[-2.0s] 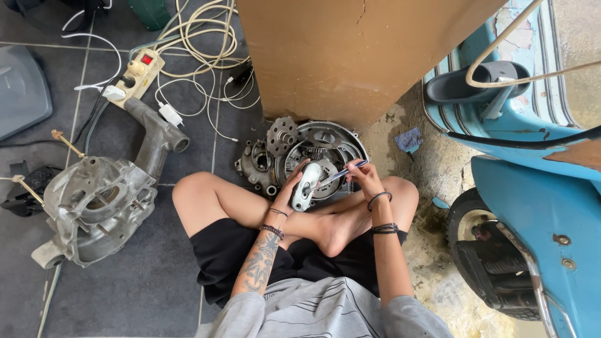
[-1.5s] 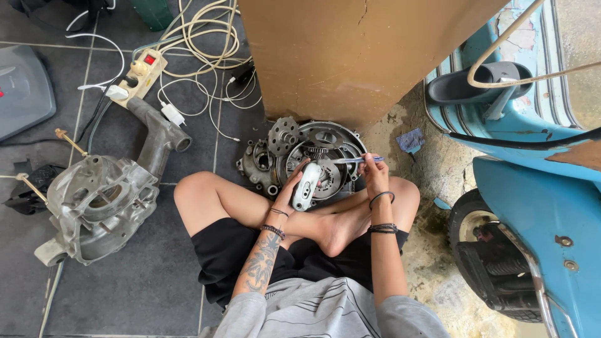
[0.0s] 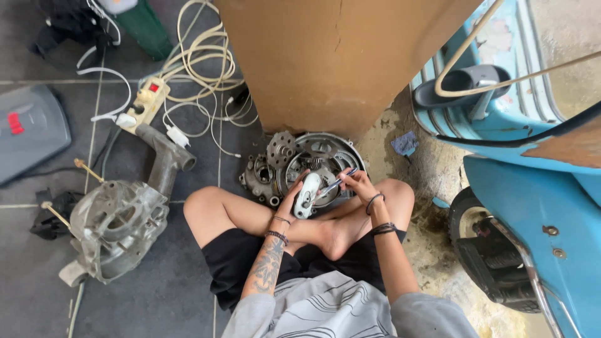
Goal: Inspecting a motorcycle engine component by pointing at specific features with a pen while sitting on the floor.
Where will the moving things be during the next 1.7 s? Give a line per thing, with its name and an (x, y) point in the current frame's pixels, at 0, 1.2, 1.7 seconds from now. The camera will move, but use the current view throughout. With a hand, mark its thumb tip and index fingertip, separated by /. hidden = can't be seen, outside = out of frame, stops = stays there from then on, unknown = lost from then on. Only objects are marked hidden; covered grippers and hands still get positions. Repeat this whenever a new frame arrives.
pale grey oblong metal engine part: (306, 195) (302, 189) (287, 192)
blue pen-like tool: (338, 182) (330, 176) (333, 200)
left hand: (303, 180)/(308, 168) (305, 180)/(308, 165) (292, 189)/(282, 165)
right hand: (340, 172)/(339, 174) (336, 165)/(335, 169) (332, 202)/(333, 196)

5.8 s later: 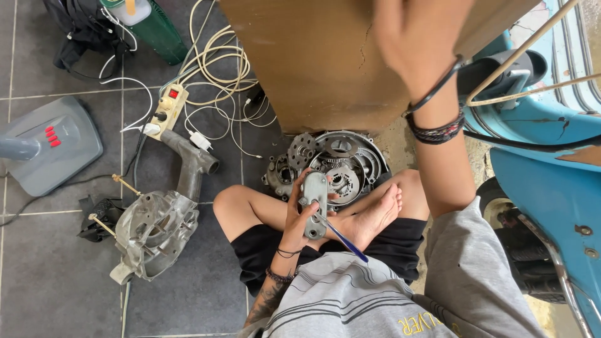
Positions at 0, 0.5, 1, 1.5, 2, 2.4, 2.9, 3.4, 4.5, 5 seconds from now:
pale grey oblong metal engine part: (315, 204) (312, 204) (314, 204) (310, 194) (302, 194) (300, 193) (297, 192) (298, 192) (316, 204) (316, 204)
blue pen-like tool: (342, 238) (340, 237) (340, 237) (335, 233) (329, 218) (332, 211) (328, 217) (324, 215) (348, 228) (347, 227)
left hand: (319, 207)/(309, 169) (317, 207)/(306, 170) (318, 205)/(309, 168) (316, 194)/(298, 161) (307, 189)/(289, 160) (303, 189)/(284, 158) (298, 189)/(279, 157) (305, 192)/(284, 157) (328, 214)/(310, 168) (327, 214)/(308, 168)

